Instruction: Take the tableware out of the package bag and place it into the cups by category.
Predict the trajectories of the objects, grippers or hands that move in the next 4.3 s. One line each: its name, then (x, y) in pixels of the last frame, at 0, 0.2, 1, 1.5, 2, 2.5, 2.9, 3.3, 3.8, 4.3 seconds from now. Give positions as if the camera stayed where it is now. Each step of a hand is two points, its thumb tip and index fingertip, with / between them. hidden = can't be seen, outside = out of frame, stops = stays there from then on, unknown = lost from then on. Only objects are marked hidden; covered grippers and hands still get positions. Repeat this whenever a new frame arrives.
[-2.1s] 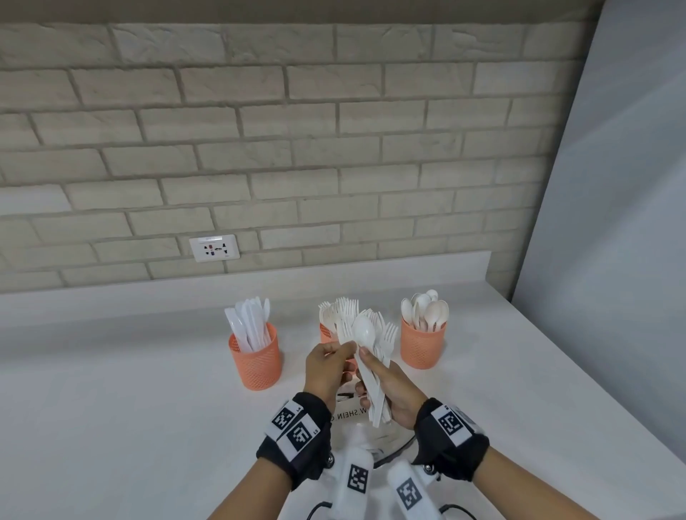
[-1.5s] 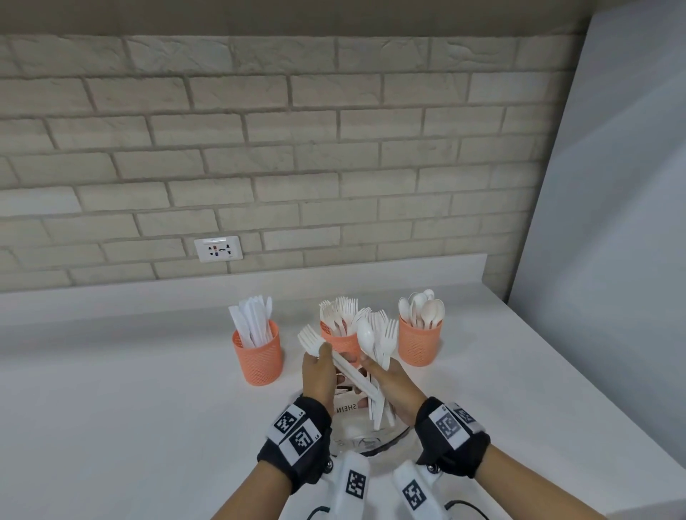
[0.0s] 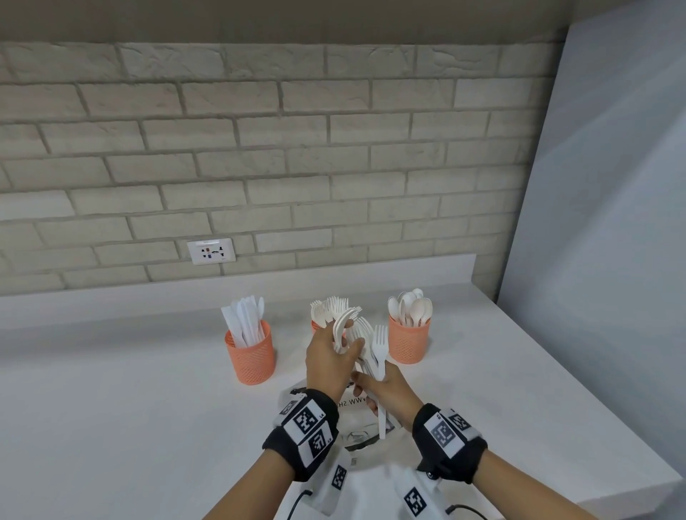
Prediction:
bunch of white plastic cutlery, mostly spoons: (374, 362) (375, 362) (376, 361) (376, 356) (374, 357) (375, 357) (380, 352) (379, 351) (374, 345) (375, 345)
bunch of white plastic forks: (340, 335) (342, 333) (345, 334) (330, 340) (315, 337) (331, 333) (364, 345) (314, 304) (327, 320) (320, 316)
left hand: (359, 336)/(352, 320) (360, 339)/(351, 325) (364, 344)/(354, 337) (355, 341)/(352, 337) (322, 324)/(332, 332) (351, 336)/(348, 346) (389, 357)/(381, 365) (328, 301)/(335, 315) (359, 322)/(351, 332) (343, 323)/(337, 331)
right hand: (352, 370)/(346, 363) (352, 372)/(349, 369) (360, 372)/(357, 355) (361, 370)/(360, 344) (355, 376)/(354, 351) (361, 366)/(361, 348) (366, 371)/(357, 364) (363, 356)/(367, 357) (362, 344)/(356, 342) (365, 349)/(360, 353)

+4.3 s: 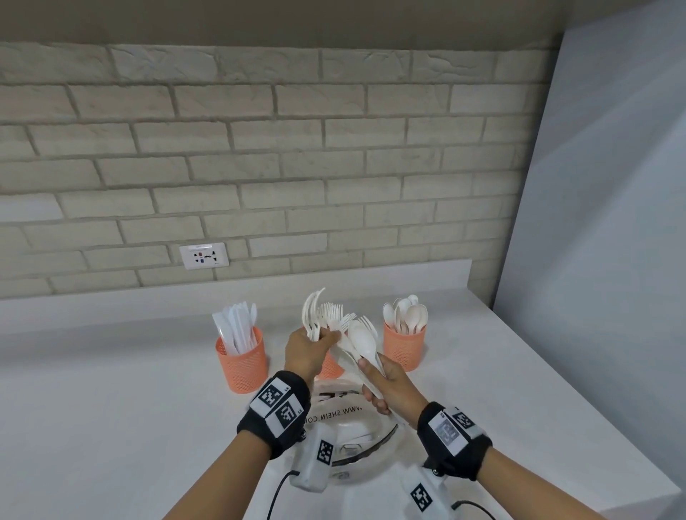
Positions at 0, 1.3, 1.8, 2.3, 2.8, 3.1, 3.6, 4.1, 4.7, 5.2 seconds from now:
bunch of white plastic cutlery, mostly spoons: (369, 354) (365, 360) (362, 368) (377, 356) (371, 359) (378, 348) (410, 326) (448, 274) (421, 305) (405, 310)
bunch of white plastic forks: (313, 324) (323, 339) (322, 337) (332, 355) (334, 362) (329, 353) (329, 332) (291, 281) (316, 303) (333, 307)
left hand: (336, 331)/(330, 340) (357, 338)/(343, 359) (350, 344)/(343, 349) (341, 353)/(352, 356) (363, 347)/(366, 359) (354, 345)/(359, 354) (356, 320)/(352, 338) (307, 268)/(316, 290) (334, 298)/(332, 300) (339, 308)/(328, 289)
right hand: (359, 358)/(354, 362) (344, 373)/(350, 379) (344, 361)/(347, 367) (372, 342)/(365, 353) (362, 346)/(352, 364) (367, 345)/(359, 358) (388, 329)/(397, 339) (431, 263)/(426, 280) (400, 292)/(414, 286) (406, 300)/(402, 289)

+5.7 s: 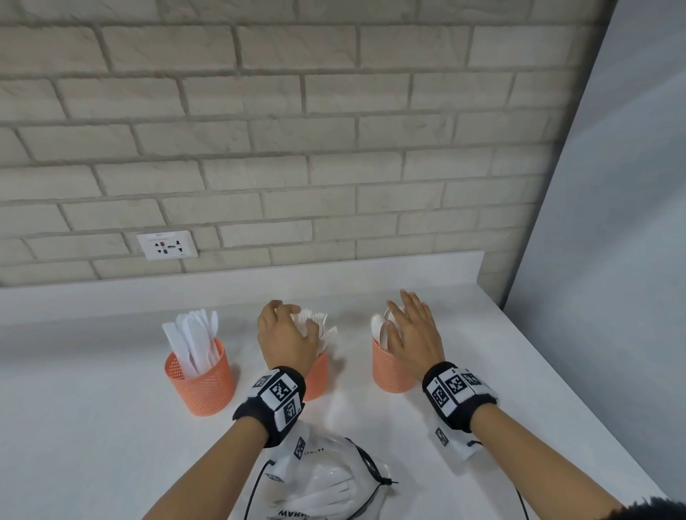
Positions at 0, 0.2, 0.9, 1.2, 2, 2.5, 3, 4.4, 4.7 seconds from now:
clear plastic drawstring bag: (319, 480) (319, 480) (319, 480) (306, 494) (301, 482) (292, 473) (293, 480) (301, 484) (306, 472)
bunch of mixed white plastic cutlery: (319, 494) (319, 494) (319, 494) (319, 494) (293, 485) (276, 479) (283, 484) (281, 460) (290, 398)
left hand: (306, 321)/(296, 310) (327, 312)/(317, 292) (319, 310)/(298, 293) (278, 339)/(281, 340) (246, 510)/(270, 470) (223, 505)/(237, 452) (237, 486)/(222, 477) (226, 490)/(240, 453) (230, 472)/(238, 437)
right hand: (393, 322)/(388, 300) (386, 322)/(380, 302) (372, 324)/(369, 306) (294, 449)/(289, 436) (310, 504)/(304, 480) (289, 494)/(299, 466) (282, 505)/(289, 479) (274, 479)/(268, 479) (279, 411)/(285, 427)

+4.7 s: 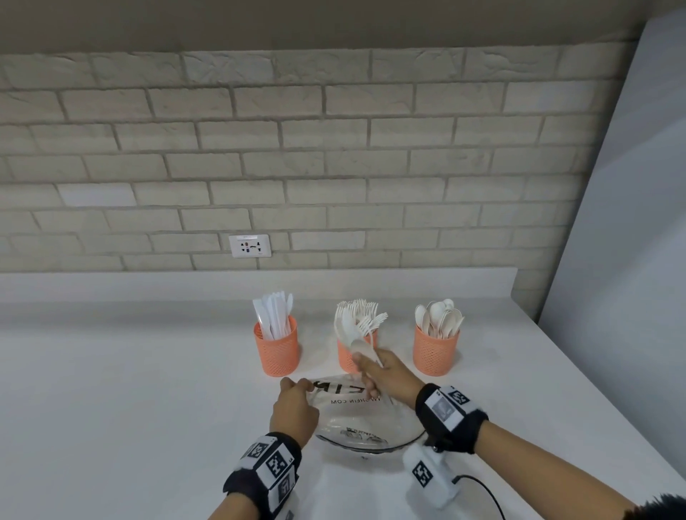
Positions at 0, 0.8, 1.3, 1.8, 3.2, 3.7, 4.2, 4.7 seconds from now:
bunch of mixed white plastic cutlery: (360, 344) (397, 359) (394, 364) (394, 368) (376, 340) (386, 349) (388, 345) (383, 344)
left hand: (307, 405)/(311, 384) (355, 332)/(357, 332) (366, 336)/(373, 328) (364, 331)/(361, 337) (264, 299)/(265, 285) (266, 323)/(270, 316) (357, 306)/(359, 312) (376, 339)/(376, 358)
right hand: (351, 354)/(354, 367) (378, 357)/(374, 355) (382, 359)/(375, 368) (378, 361)/(368, 376) (368, 325)/(350, 338) (376, 327)/(354, 340) (381, 324)/(359, 332) (377, 343)/(364, 349)

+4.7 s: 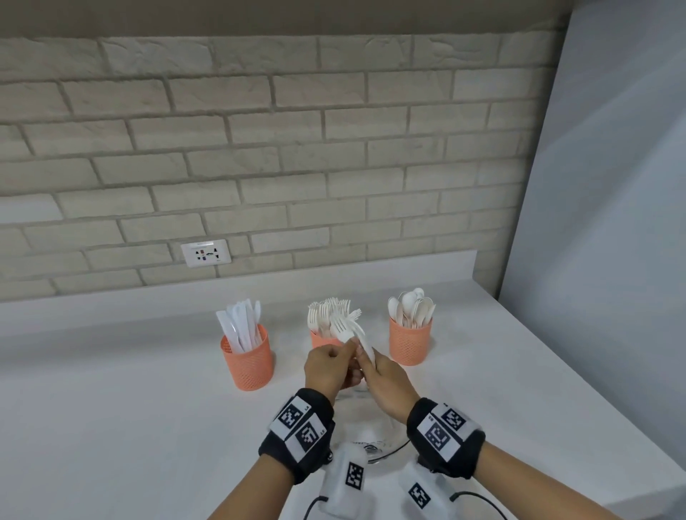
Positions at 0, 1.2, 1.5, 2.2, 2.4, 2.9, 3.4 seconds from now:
bunch of mixed white plastic cutlery: (361, 343) (373, 358) (386, 360) (386, 357) (381, 360) (382, 368) (407, 341)
few white plastic forks: hidden (337, 351) (306, 317) (309, 329) (330, 344) (305, 320) (291, 277)
left hand: (353, 339)/(356, 358) (339, 341)/(354, 353) (327, 316)/(331, 322) (336, 310)/(334, 322) (341, 314)/(360, 331) (305, 298)/(316, 312) (301, 263)/(308, 283)
right hand: (356, 343)/(343, 350) (366, 361)/(358, 367) (374, 348)/(357, 361) (375, 337)/(354, 361) (367, 340)/(347, 362) (375, 340)/(367, 377) (409, 309)/(383, 342)

